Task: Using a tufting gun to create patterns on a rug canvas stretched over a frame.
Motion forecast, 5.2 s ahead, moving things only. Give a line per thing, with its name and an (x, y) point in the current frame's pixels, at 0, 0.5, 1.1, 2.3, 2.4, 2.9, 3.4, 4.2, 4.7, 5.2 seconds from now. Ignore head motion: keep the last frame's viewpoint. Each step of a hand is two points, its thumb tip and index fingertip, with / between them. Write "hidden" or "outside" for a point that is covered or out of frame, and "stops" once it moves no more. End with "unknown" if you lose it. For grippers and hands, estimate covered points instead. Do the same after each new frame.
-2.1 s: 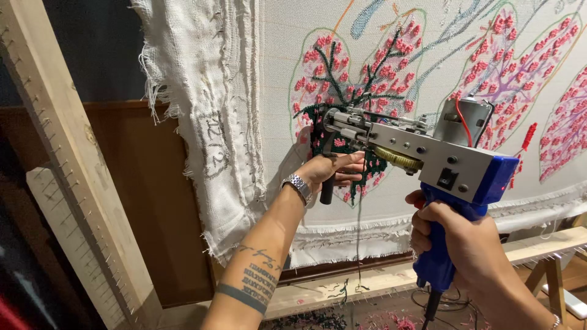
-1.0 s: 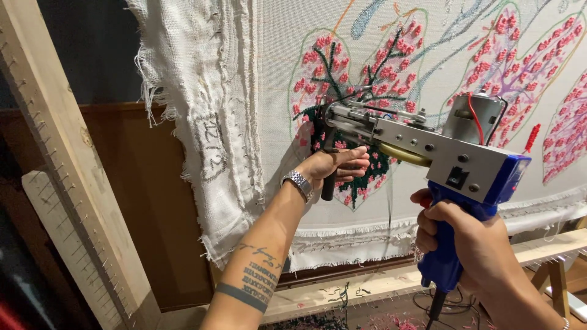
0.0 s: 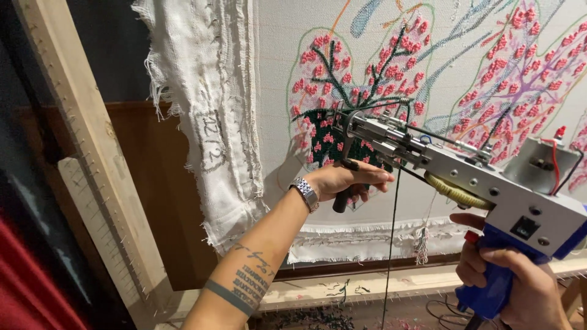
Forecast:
blue and silver tufting gun: (489, 191) (498, 204) (499, 209) (481, 210) (479, 209) (479, 211) (484, 190) (475, 168) (461, 162) (422, 161)
left hand: (383, 176)/(390, 182) (339, 131)/(327, 131) (330, 116)/(326, 115) (328, 150)/(324, 153) (335, 163)/(331, 167) (321, 130)/(318, 131) (322, 164)/(314, 173) (377, 185)/(381, 190) (376, 183)/(377, 191) (365, 168)/(366, 174)
right hand: (491, 254)/(456, 222) (503, 266)/(469, 230) (503, 275)/(470, 236) (484, 275)/(452, 239) (484, 274)/(452, 239) (487, 275)/(460, 238) (490, 262)/(469, 226) (481, 233)/(458, 208) (460, 222)/(442, 197) (411, 216)/(403, 197)

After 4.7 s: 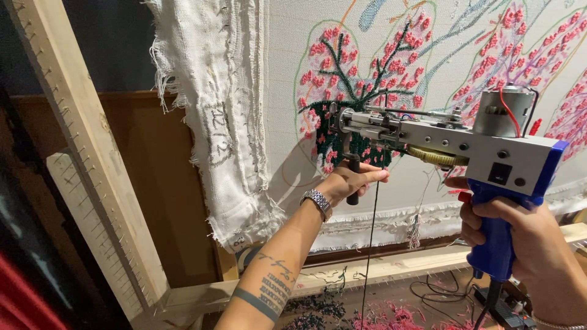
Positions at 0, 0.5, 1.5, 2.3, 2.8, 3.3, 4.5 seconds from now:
blue and silver tufting gun: (471, 151) (434, 151) (440, 152) (431, 158) (433, 158) (437, 156) (441, 154)
left hand: (387, 174)/(385, 181) (374, 159)/(372, 165) (374, 159)/(371, 164) (366, 157)/(364, 159) stops
right hand: (475, 207)/(453, 184) (432, 202)/(421, 186) (435, 199)/(425, 187) (419, 201)/(410, 191) (421, 201)/(415, 199) (427, 199)/(419, 198) (429, 200)/(414, 193)

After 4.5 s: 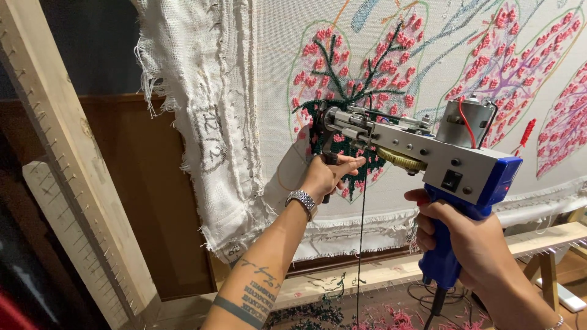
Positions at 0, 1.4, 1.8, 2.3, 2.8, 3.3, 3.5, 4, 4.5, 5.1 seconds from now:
blue and silver tufting gun: (436, 159) (430, 153) (428, 157) (433, 159) (440, 154) (441, 150) (453, 152) (493, 162) (492, 163) (463, 153)
left hand: (363, 162)/(358, 167) (349, 153)/(340, 166) (350, 154)/(340, 167) (352, 154)/(345, 167) (357, 149)/(348, 164) (358, 144)/(350, 159) (367, 147)/(363, 151) (389, 170)/(394, 175) (390, 185)/(388, 192) (381, 170)/(380, 180)
right hand: (426, 207)/(410, 200) (420, 203)/(408, 199) (422, 206)/(412, 205) (426, 208)/(413, 205) (432, 205)/(421, 201) (433, 201)/(420, 196) (449, 208)/(426, 192) (501, 221)/(468, 200) (504, 223)/(470, 205) (468, 208)/(445, 197)

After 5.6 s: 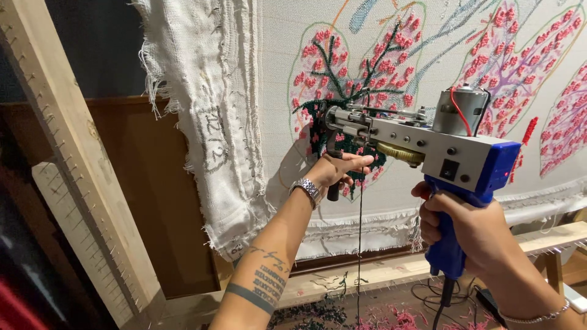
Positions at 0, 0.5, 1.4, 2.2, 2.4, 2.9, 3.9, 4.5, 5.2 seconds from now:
blue and silver tufting gun: (432, 150) (434, 156) (443, 149) (499, 159) (503, 162) (492, 157) (429, 145) (431, 144) (464, 143)
left hand: (371, 157)/(367, 164) (372, 159)/(368, 166) (371, 150)/(370, 156) (402, 164)/(408, 157) (401, 166)/(402, 172) (392, 163)/(399, 167) (374, 150)/(374, 158) (369, 147)/(370, 154) (375, 155)/(388, 146)
right hand: (426, 201)/(418, 194) (428, 206)/(416, 199) (435, 201)/(417, 191) (507, 222)/(472, 200) (510, 227)/(474, 203) (500, 220)/(464, 196) (425, 193)/(412, 186) (425, 195)/(416, 190) (469, 199)/(442, 181)

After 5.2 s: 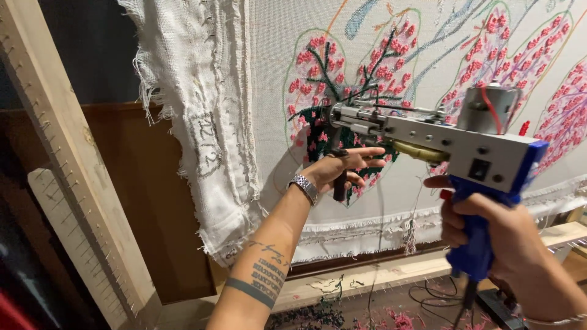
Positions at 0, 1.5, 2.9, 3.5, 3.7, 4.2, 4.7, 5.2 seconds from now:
blue and silver tufting gun: (454, 149) (453, 151) (434, 152) (482, 153) (491, 153) (539, 167) (528, 164) (495, 155)
left hand: (368, 162)/(381, 152) (378, 170)/(380, 177) (365, 153)/(367, 158) (391, 163)/(398, 166) (393, 168)/(399, 167) (421, 186)/(418, 193) (413, 188)/(412, 193) (401, 168)/(406, 175)
right hand: (460, 205)/(434, 187) (460, 206)/(436, 190) (427, 204)/(410, 198) (496, 217)/(458, 196) (507, 220)/(466, 196) (557, 240)/(509, 212) (552, 235)/(501, 212) (516, 222)/(481, 201)

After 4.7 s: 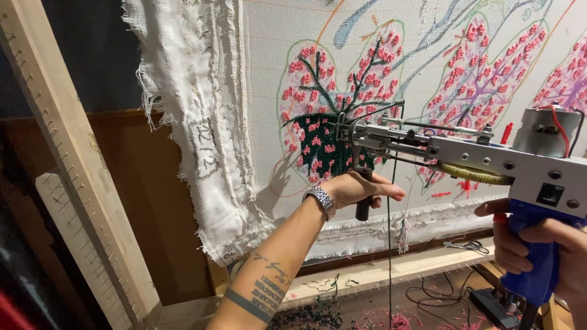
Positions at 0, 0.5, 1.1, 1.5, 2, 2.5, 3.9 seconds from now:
blue and silver tufting gun: (506, 166) (476, 158) (454, 149) (437, 147) (434, 152) (411, 158) (420, 164)
left hand: (400, 191)/(401, 196) (388, 172)/(394, 178) (379, 163)/(383, 172) (373, 160)/(375, 171) (372, 161)/(373, 174) (350, 160)/(346, 169) (352, 154)/(352, 163)
right hand: (530, 233)/(484, 213) (497, 221)/(465, 202) (471, 209)/(442, 194) (445, 203)/(420, 189) (438, 208)/(417, 195) (407, 208)/(392, 202) (413, 216)/(398, 207)

